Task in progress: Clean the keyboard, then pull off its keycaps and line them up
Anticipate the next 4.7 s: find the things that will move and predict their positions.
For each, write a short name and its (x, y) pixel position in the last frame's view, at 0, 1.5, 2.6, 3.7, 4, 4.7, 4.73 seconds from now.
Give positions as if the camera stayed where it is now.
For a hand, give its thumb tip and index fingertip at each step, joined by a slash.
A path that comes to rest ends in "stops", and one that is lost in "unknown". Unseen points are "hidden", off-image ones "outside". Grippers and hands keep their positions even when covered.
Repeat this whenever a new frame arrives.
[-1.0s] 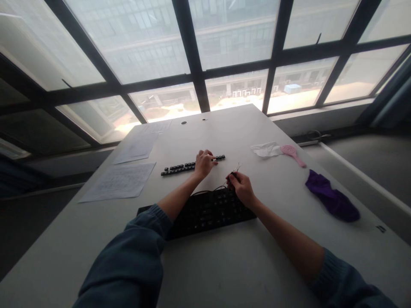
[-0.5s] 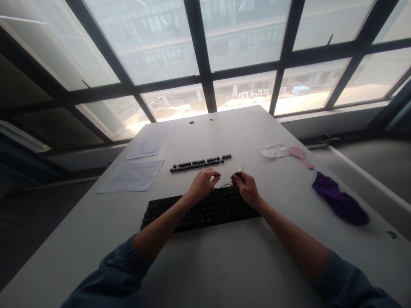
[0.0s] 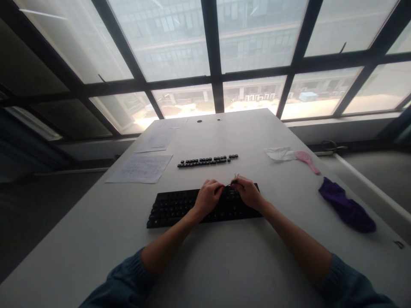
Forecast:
wire keycap puller: (234, 181) (241, 177) (242, 173) (246, 172) (245, 173) (236, 182) (236, 182)
black keycap: hidden (232, 186) (231, 157) (231, 158) stops
left hand: (223, 188)/(226, 189) (233, 193)/(235, 184) (234, 158)/(234, 158) (231, 157)/(232, 157) (229, 166)/(232, 167) (228, 189)/(232, 189) (228, 189)/(232, 189)
right hand: (233, 185)/(232, 188) (237, 181)/(236, 185) (239, 177)/(237, 181) (240, 176)/(238, 179) (240, 176)/(238, 179) (236, 187)/(237, 192) (236, 187)/(237, 192)

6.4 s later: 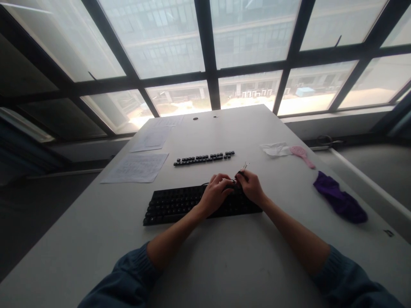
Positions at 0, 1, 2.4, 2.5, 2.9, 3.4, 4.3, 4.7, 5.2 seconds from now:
wire keycap puller: (243, 171) (242, 168) (248, 173) (244, 175) (240, 178) (244, 177) (263, 168) stops
black keycap: (232, 183) (232, 155) stops
black keycap: hidden hidden hidden hidden hidden (238, 186) (237, 181) (236, 178) (235, 175)
left hand: (232, 188)/(233, 184) (233, 156)/(234, 156) (233, 185)/(237, 186) (233, 186)/(237, 186) (236, 189)/(238, 188) (239, 192)/(240, 187) (238, 185)/(240, 180) (236, 182)/(239, 178) (238, 177)/(238, 173)
right hand: (237, 175)/(238, 181) (237, 173)/(237, 178) (245, 176)/(242, 179) (242, 178)/(240, 182) (238, 182)/(238, 187) (243, 179)/(241, 183) (260, 165)/(257, 171) stops

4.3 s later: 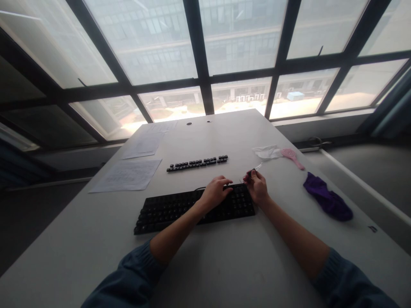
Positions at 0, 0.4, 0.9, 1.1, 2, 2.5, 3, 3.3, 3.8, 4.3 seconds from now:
wire keycap puller: (254, 171) (255, 171) (254, 171) (254, 170) (252, 169) (252, 168) (251, 167) (253, 168) (250, 171) (236, 178)
black keycap: (230, 186) (229, 182) (228, 180) (231, 172) (235, 127) (229, 157) stops
left hand: (231, 189)/(233, 184) (230, 186)/(232, 183) (231, 181)/(231, 177) (232, 174)/(234, 170) (236, 131)/(235, 129) (231, 160)/(230, 158) (231, 159)/(230, 157) (229, 154)/(228, 153) (228, 180)/(228, 183) (229, 186)/(229, 189)
right hand: (252, 169)/(250, 174) (252, 169)/(249, 174) (251, 169)/(248, 173) (251, 168)/(248, 173) (251, 167)/(247, 172) (250, 167)/(246, 172) (249, 167)/(245, 173) (250, 167)/(246, 172) (244, 174)/(241, 177) (235, 182)/(233, 186)

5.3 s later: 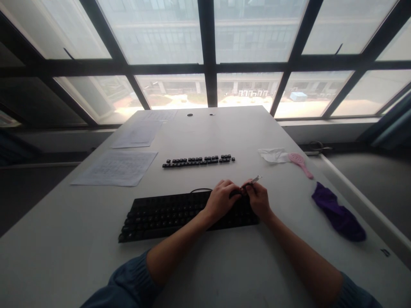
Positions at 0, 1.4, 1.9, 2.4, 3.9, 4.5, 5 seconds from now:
wire keycap puller: (252, 181) (256, 177) (256, 176) (260, 180) (258, 180) (259, 181) (261, 179)
black keycap: (241, 192) (238, 156) stops
left hand: (240, 197)/(241, 193) (238, 158)/(239, 157) (238, 157)/(238, 151) (236, 190)/(238, 191) (247, 197)/(247, 193) (244, 197)/(249, 191) (247, 193)/(251, 188)
right hand: (247, 185)/(243, 190) (252, 178)/(247, 183) (252, 178)/(247, 183) (254, 183)/(250, 186) (253, 184)/(250, 189) (256, 180)/(251, 188) (258, 178)/(253, 186)

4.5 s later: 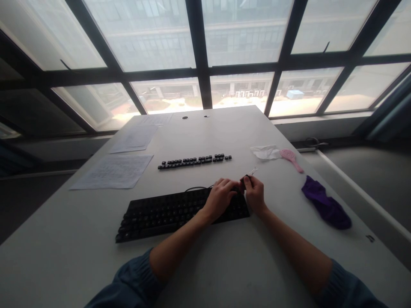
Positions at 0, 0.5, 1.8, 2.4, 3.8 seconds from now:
black keycap: (238, 188) (240, 188) (234, 156) stops
left hand: (236, 193)/(240, 187) (237, 188)/(240, 184) (232, 155)/(233, 152) (232, 189)/(236, 188) (241, 191)/(241, 187)

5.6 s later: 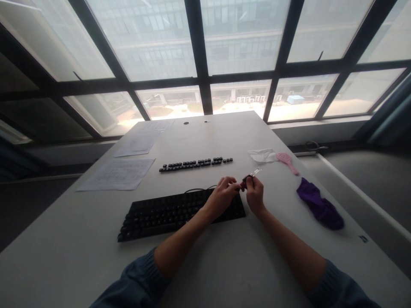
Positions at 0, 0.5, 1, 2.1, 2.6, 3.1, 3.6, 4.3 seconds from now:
wire keycap puller: (251, 176) (251, 175) (248, 173) (248, 176) (231, 189) (224, 177) (159, 190) (168, 187)
black keycap: (240, 186) (234, 156) (235, 159) stops
left hand: (237, 192)/(242, 189) (234, 157)/(235, 156) (236, 159)/(235, 158) (190, 157)/(193, 155) (123, 214)/(130, 209) (136, 223)/(141, 218) (141, 221)/(143, 219) (142, 219)/(147, 216)
right hand: (248, 177)/(244, 183) (248, 174)/(244, 181) (247, 174)/(242, 181) (246, 176)/(242, 182) (229, 188)/(229, 193) (218, 178)/(222, 182) (154, 192)/(159, 199) (163, 189)/(166, 196)

